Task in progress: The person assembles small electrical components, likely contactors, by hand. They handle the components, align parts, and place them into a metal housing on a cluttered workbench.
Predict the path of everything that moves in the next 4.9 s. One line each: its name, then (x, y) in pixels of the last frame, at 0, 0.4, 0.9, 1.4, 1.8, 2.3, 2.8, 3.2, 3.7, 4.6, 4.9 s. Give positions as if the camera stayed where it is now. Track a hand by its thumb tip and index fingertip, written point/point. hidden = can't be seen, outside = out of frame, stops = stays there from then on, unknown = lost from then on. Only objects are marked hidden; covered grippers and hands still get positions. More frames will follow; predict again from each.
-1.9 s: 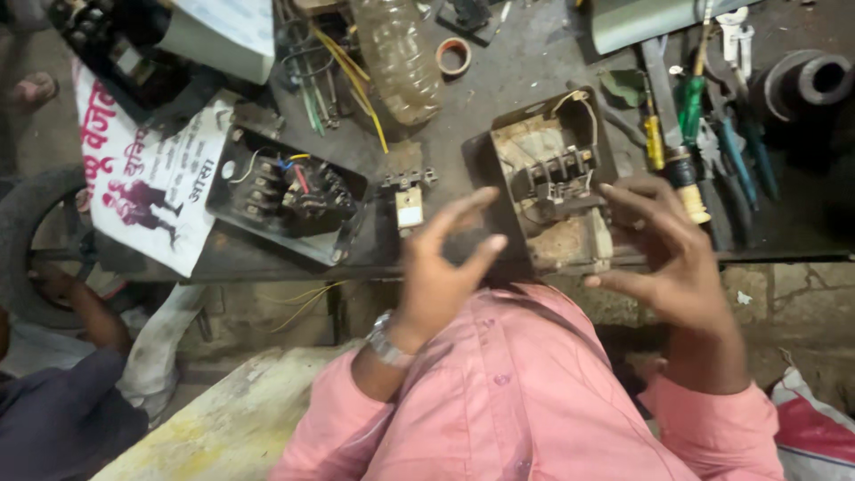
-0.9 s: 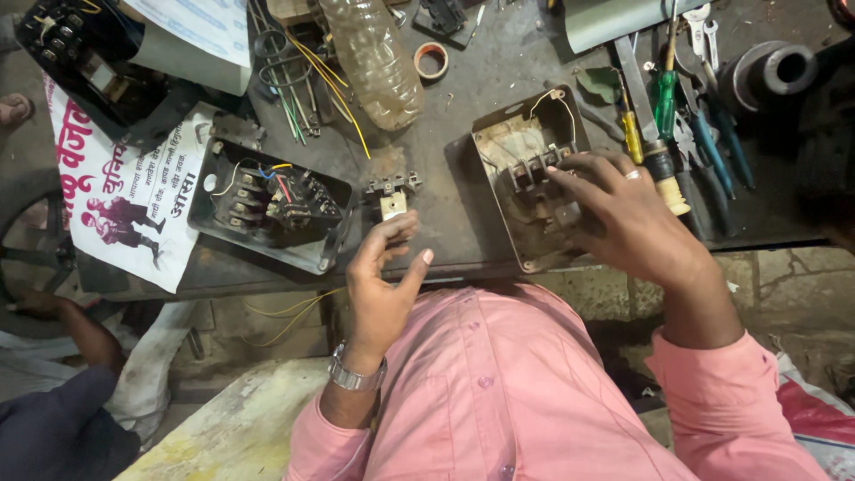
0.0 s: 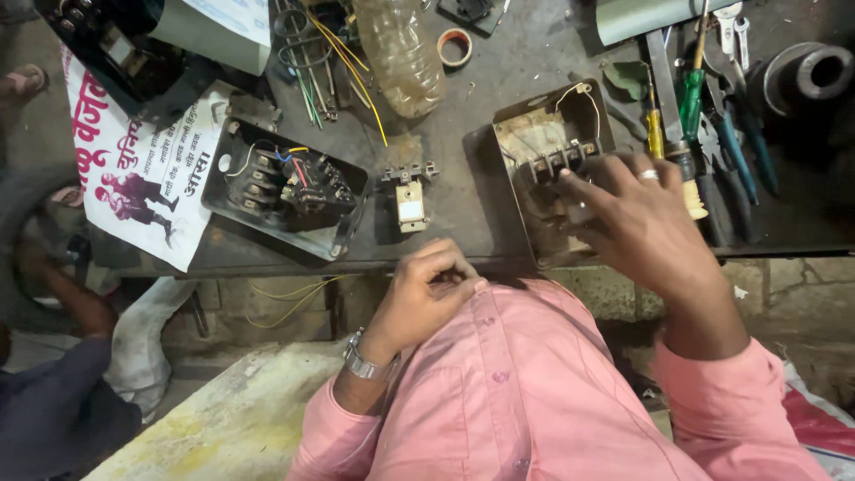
small contactor coil unit with white label: (410, 198) (410, 198) (410, 198) (409, 227) (401, 275) (397, 290) (424, 256) stops
grey metal starter housing: (286, 190) (286, 190) (286, 190) (286, 190) (286, 190) (286, 190) (316, 208) (320, 204) (260, 220) stops
black relay block with coloured wires: (321, 186) (321, 186) (321, 186) (321, 186) (321, 186) (321, 186) (321, 186) (321, 186) (356, 227) (360, 233) (365, 233)
small contactor coil unit with white label: (576, 210) (576, 208) (539, 246) stops
left hand: (483, 283)/(467, 277) (464, 269)/(451, 266) (389, 239)/(369, 209) (345, 267)/(325, 241) (396, 273)/(388, 243) (361, 278)/(346, 242) (334, 255)/(267, 223) (323, 240)/(279, 176) (374, 237)/(340, 193) (369, 239)/(356, 207) (371, 243)/(364, 221)
right hand: (577, 235)/(567, 173) (581, 238)/(569, 174) (524, 248)/(519, 202) (417, 255)/(413, 175) (441, 301)/(430, 233) (419, 325)/(435, 232) (449, 292)/(448, 214) (462, 292)/(458, 216) stops

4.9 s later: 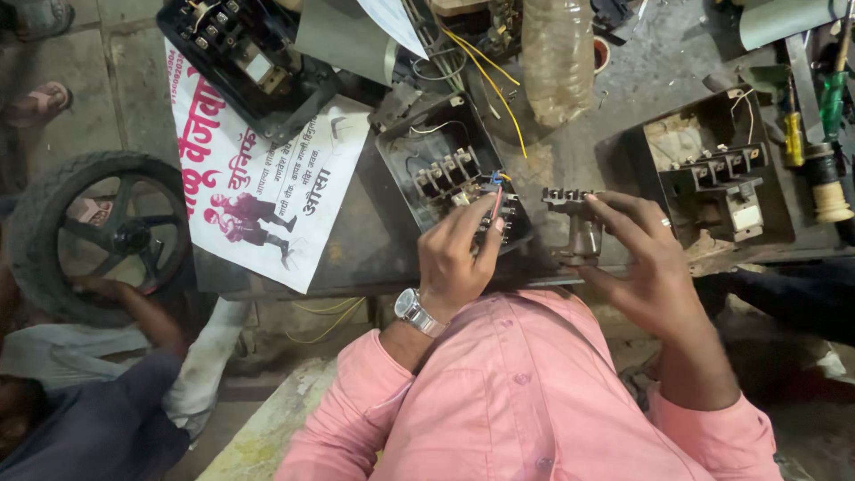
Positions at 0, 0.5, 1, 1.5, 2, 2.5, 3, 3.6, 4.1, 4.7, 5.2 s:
small contactor coil unit with white label: (578, 227) (571, 226) (570, 208) stops
grey metal starter housing: (452, 178) (452, 178) (452, 178) (452, 178) (452, 178) (452, 178) (452, 178) (455, 233) (463, 222) (467, 223) (471, 216)
black relay block with coloured wires: (497, 208) (485, 212) (480, 217) (571, 233) (535, 260) (531, 260) (582, 236) (637, 198) (627, 193) (620, 182) (628, 176)
left hand: (497, 220)/(493, 197) (492, 219)/(482, 200) (469, 213)/(449, 186) (501, 241)/(478, 205) (474, 222)/(542, 194) (462, 217)/(536, 195) (492, 240)/(469, 208) (469, 309)/(444, 312) (495, 316)/(461, 318) (509, 344)/(472, 351) (505, 334)/(471, 335)
right hand: (581, 268)/(590, 196) (574, 265)/(569, 199) (530, 270)/(530, 161) (620, 245)/(554, 201) (575, 237)/(526, 220) (571, 239)/(531, 236) (605, 244)/(584, 208) (660, 216)/(649, 183) (654, 216)/(643, 192) (651, 207)/(642, 191) (655, 211)/(647, 185)

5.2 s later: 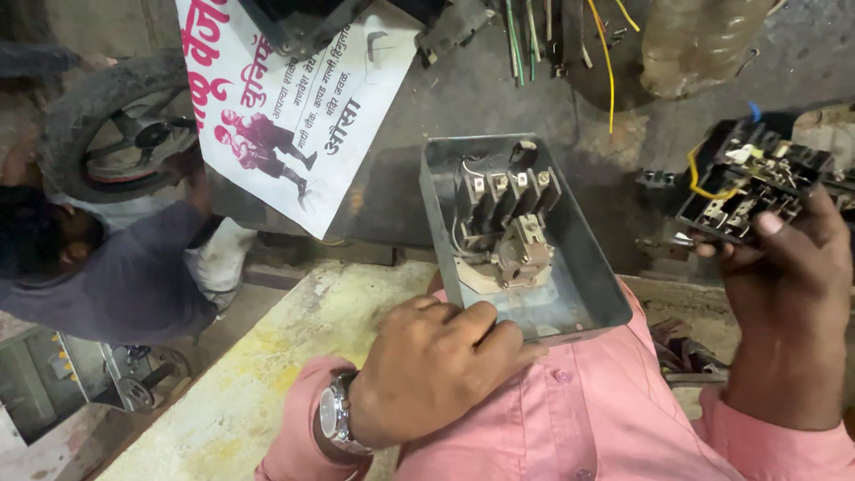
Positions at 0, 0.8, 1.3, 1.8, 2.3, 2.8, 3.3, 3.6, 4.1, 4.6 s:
grey metal starter housing: (521, 240) (570, 226) (567, 228) (547, 223) (494, 240) (556, 277) (592, 288) (603, 301) (612, 304) (611, 297)
black relay block with coloured wires: (755, 182) (787, 211) (790, 219) (782, 225) (798, 219) (803, 221) (831, 231) outside outside outside
left hand: (532, 355)/(491, 349) (573, 356)/(531, 357) (551, 353)/(520, 358) (533, 348)/(488, 348) (462, 345)/(417, 323) (465, 365)/(435, 317) (476, 387)/(452, 331) (458, 413)/(450, 347) (486, 441)/(473, 367) (491, 438)/(475, 376)
right hand: (766, 221)/(766, 177) (758, 263)/(778, 204) (756, 265)/(777, 210) (752, 272)/(775, 206) (760, 266)/(785, 205) (756, 275)/(792, 216) (768, 280)/(796, 226) (775, 284)/(810, 225) (771, 281)/(808, 226) (764, 276)/(807, 230)

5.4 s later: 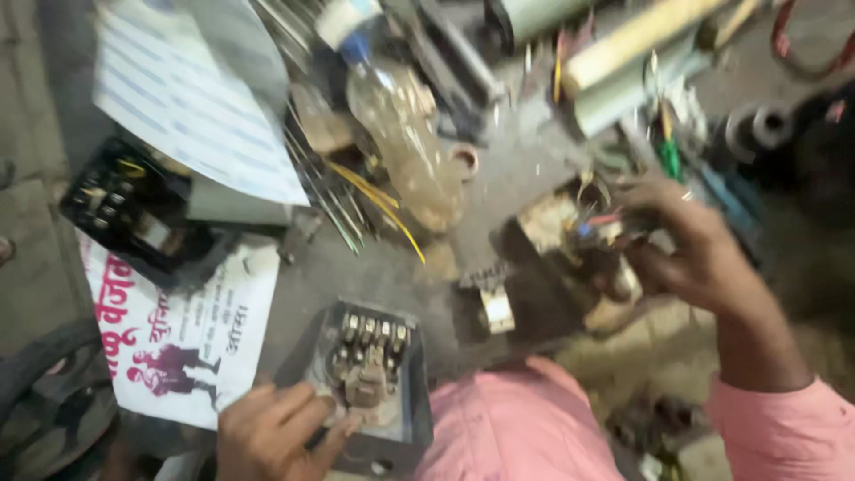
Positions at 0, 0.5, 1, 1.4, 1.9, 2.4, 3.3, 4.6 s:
small contactor coil unit with white label: (494, 301) (494, 301) (494, 301) (456, 293) (446, 314) (407, 354) (406, 345) (398, 354)
grey metal starter housing: (370, 381) (329, 392) (326, 399) (307, 413) (347, 337) (366, 322) (346, 355) (331, 352)
black relay block with coloured wires: (601, 237) (531, 201) (524, 205) stops
left hand: (351, 415)/(324, 407) (356, 435)/(307, 435) (372, 466)/(302, 464) (372, 455)/(330, 442) (430, 379)/(395, 397) (439, 377)/(418, 371) (386, 364)/(371, 360) (384, 313)/(377, 309)
right hand: (626, 244)/(626, 205) (555, 198)/(548, 164) (488, 316)/(463, 258) (481, 319)/(453, 261) (481, 340)/(445, 292) (441, 370)/(397, 323) (441, 351)/(393, 315) (482, 274)/(471, 256)

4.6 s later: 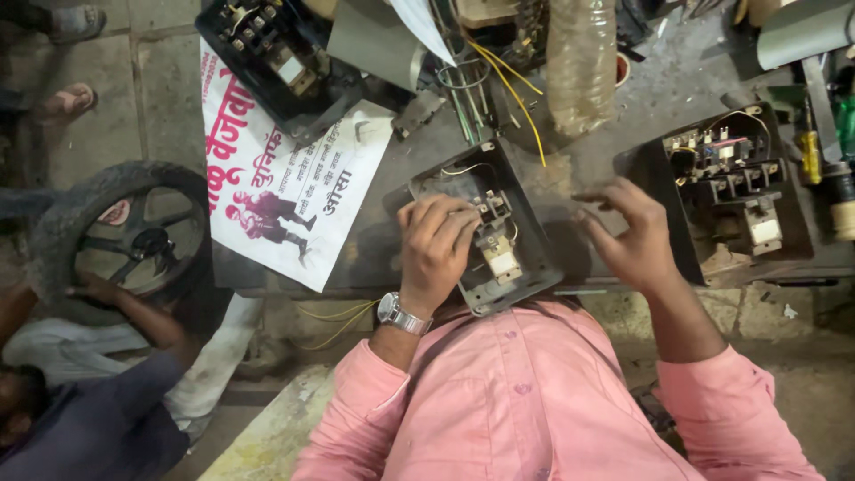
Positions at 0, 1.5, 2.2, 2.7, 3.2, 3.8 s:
small contactor coil unit with white label: (497, 250) (467, 220) (453, 205) (462, 204) stops
plastic bottle with blue cap: (581, 60) outside outside outside outside outside
left hand: (482, 214)/(480, 206) (442, 189)/(454, 172) (429, 178)/(433, 164) (440, 169)/(436, 160) (441, 174)/(436, 163) (481, 235)/(459, 178)
right hand: (582, 213)/(579, 190) (684, 24)/outside (662, 19)/outside (680, 35)/outside (725, 46)/outside (744, 122)/(762, 105)

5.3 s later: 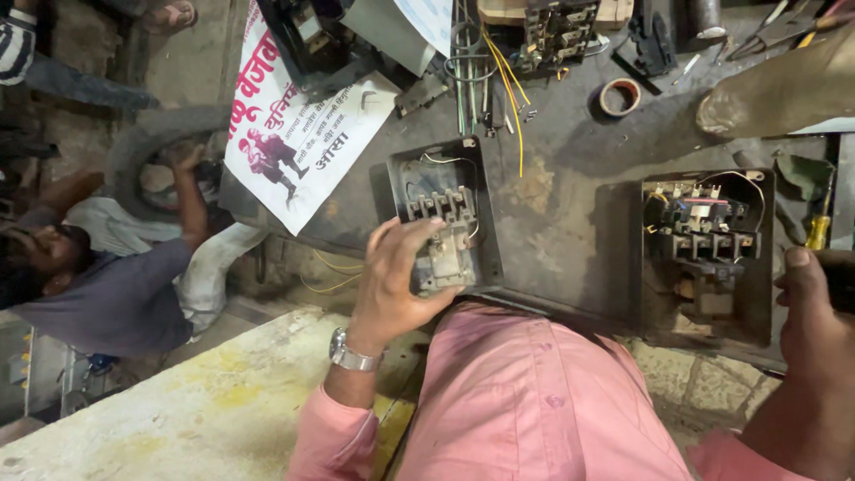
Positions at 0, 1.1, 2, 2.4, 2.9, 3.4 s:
small contactor coil unit with white label: (444, 253) (445, 236) (445, 236) (445, 236) (452, 241) (538, 246)
left hand: (456, 288)/(437, 222) (426, 329)/(420, 323) (409, 333)/(402, 321) (405, 332)/(400, 316) (444, 269)/(456, 214) (526, 285)/(540, 220)
right hand: (798, 254)/(785, 265) (756, 283)/(767, 284) (770, 297)/(779, 298) (833, 287)/(830, 296) outside outside

